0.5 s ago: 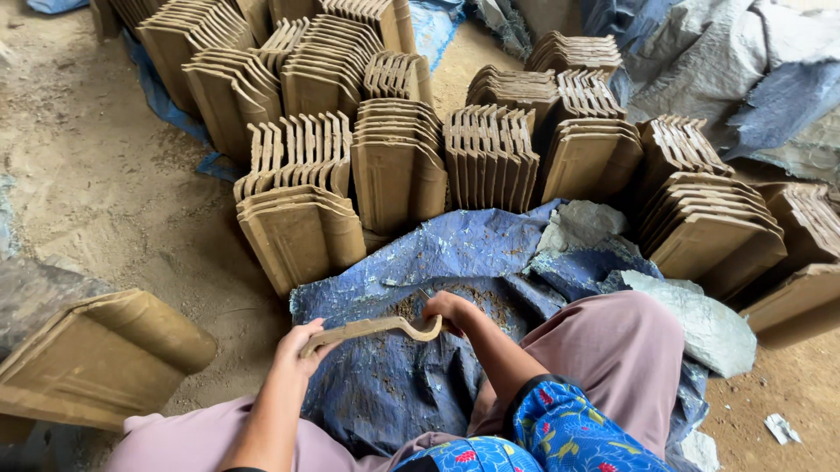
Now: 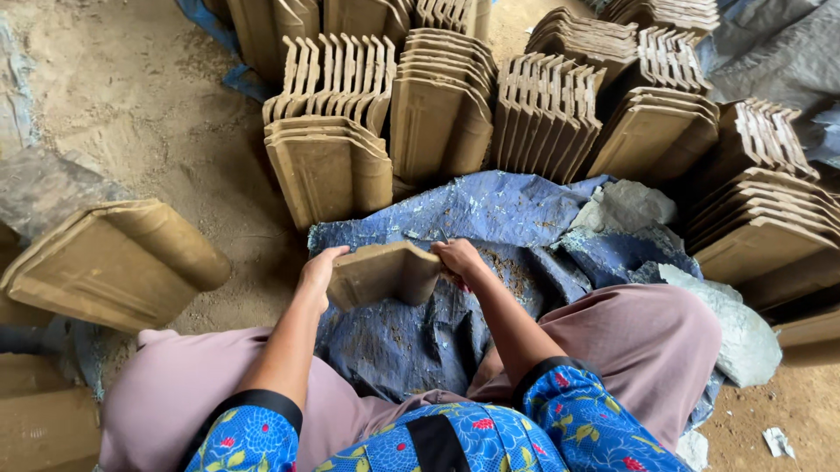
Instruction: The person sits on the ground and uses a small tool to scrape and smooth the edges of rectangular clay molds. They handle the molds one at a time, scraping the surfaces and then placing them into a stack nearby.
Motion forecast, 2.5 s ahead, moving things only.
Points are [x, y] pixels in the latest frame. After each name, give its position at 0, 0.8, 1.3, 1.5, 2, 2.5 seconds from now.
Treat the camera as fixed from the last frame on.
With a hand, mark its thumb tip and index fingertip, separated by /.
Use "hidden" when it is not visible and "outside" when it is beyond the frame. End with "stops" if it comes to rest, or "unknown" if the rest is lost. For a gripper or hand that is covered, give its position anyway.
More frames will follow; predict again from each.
curved clay roof tile: [385, 273] [286, 279] [126, 277] [125, 272] [127, 273] [134, 262]
small scraping knife: hidden [342, 225] [175, 234] [165, 227] [161, 225] hidden
left hand: [346, 246]/[346, 251] [252, 286]/[255, 255] [78, 291]/[74, 266] [73, 285]/[68, 267] [88, 271]/[62, 264] [86, 259]/[15, 235]
right hand: [424, 249]/[432, 258] [323, 254]/[345, 246] [156, 254]/[180, 243] [146, 245]/[163, 236] [150, 237]/[160, 233] [216, 215]/[221, 212]

